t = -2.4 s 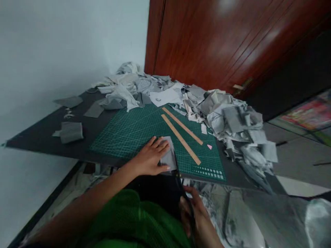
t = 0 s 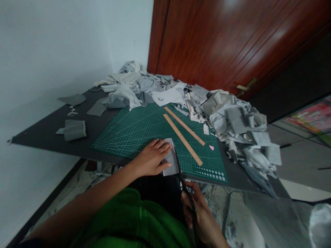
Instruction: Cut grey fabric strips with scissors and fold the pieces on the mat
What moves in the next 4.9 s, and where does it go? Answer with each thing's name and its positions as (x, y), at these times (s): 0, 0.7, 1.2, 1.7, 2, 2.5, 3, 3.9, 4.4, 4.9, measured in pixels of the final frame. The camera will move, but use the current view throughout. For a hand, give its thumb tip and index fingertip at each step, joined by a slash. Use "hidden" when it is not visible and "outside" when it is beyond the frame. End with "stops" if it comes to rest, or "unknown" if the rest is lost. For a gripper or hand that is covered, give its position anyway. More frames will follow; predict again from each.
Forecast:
black scissors: (183, 183) (182, 184) (182, 184) (182, 183) (182, 181) (182, 179) (181, 179) (182, 179) (181, 176) (182, 179)
right hand: (184, 192)/(183, 185) (182, 194)/(182, 187) (182, 194)/(181, 187) (184, 194)/(183, 190) (185, 190)/(184, 186) (180, 186)/(181, 180) (179, 187)/(181, 180) (184, 186)/(183, 182) (179, 180)/(181, 177) (179, 187)/(182, 180)

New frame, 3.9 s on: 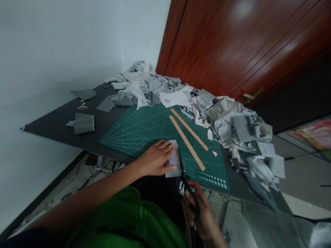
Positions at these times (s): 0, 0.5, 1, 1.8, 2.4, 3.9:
right hand: (187, 189)/(185, 185) (183, 182)/(184, 180) (183, 189)/(185, 183) (187, 196)/(187, 188) (185, 195)/(185, 187) (182, 188)/(184, 184)

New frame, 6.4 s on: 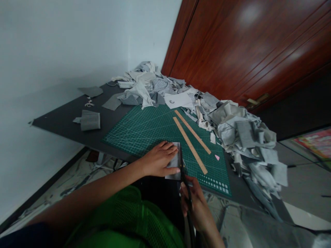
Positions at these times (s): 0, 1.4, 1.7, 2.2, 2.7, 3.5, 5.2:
black scissors: (184, 179) (183, 179) (183, 180) (183, 179) (183, 179) (183, 178) (199, 203)
light grey rectangular fabric strip: (173, 161) (173, 161) (173, 160) (173, 161) (173, 161) (173, 161) (172, 152)
left hand: (180, 172)/(180, 153) (180, 173)/(180, 153) (180, 173)/(179, 153) (180, 172)/(179, 153) (180, 173)/(179, 153) (179, 172)/(179, 153) (164, 143)/(175, 142)
right hand: (182, 182)/(183, 179) (183, 183)/(183, 179) (182, 184)/(181, 180) (182, 183)/(182, 180) (181, 184)/(181, 180) (182, 181)/(181, 179) (202, 223)/(197, 206)

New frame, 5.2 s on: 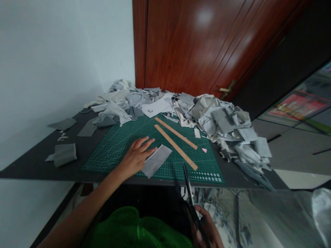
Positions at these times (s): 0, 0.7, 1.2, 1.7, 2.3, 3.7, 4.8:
black scissors: (191, 203) (184, 198) (179, 195) (175, 194) (174, 194) (174, 195) (174, 189)
light grey rectangular fabric strip: (157, 161) (152, 156) stops
left hand: (146, 155)/(157, 150) (168, 179)/(166, 160) (169, 175)/(165, 155) (172, 183)/(166, 157) (173, 186)/(167, 157) stops

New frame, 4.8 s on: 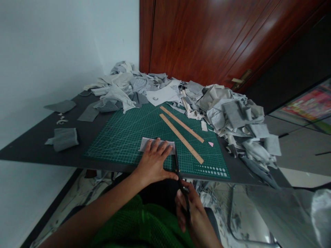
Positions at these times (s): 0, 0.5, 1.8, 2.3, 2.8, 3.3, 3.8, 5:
right hand: (180, 190)/(179, 182) (178, 191)/(178, 183) (177, 194)/(177, 184) (182, 187)/(179, 181) (176, 186)/(176, 179) stops

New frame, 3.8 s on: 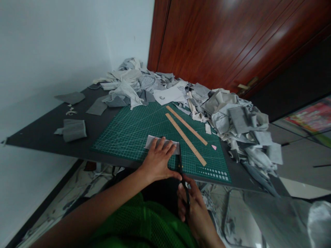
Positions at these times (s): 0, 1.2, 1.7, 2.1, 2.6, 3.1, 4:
black scissors: (182, 177) (182, 178) (194, 197) (191, 195) (187, 192) (187, 194) (185, 191)
right hand: (180, 183)/(179, 178) (183, 183)/(180, 179) (194, 207)/(190, 200) unknown

